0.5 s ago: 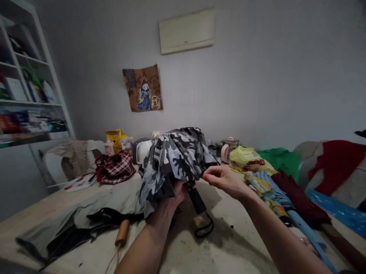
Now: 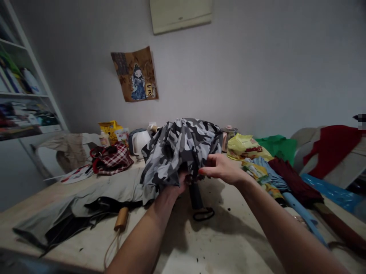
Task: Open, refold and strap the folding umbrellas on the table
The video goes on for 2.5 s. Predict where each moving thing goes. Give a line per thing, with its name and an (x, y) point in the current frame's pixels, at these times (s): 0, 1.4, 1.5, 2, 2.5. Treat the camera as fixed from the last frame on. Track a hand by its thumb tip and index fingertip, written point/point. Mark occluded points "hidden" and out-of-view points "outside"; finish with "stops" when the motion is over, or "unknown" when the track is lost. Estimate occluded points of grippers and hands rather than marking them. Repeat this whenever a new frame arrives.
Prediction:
gray camouflage folding umbrella: (182, 155) (191, 153) (190, 153) (190, 155) (201, 144)
left hand: (197, 168)/(196, 165) (190, 168)/(187, 176) unknown
right hand: (200, 171)/(204, 171) (195, 177)/(194, 175) (196, 179)/(194, 176) (192, 182)/(192, 176) (207, 164)/(206, 161)

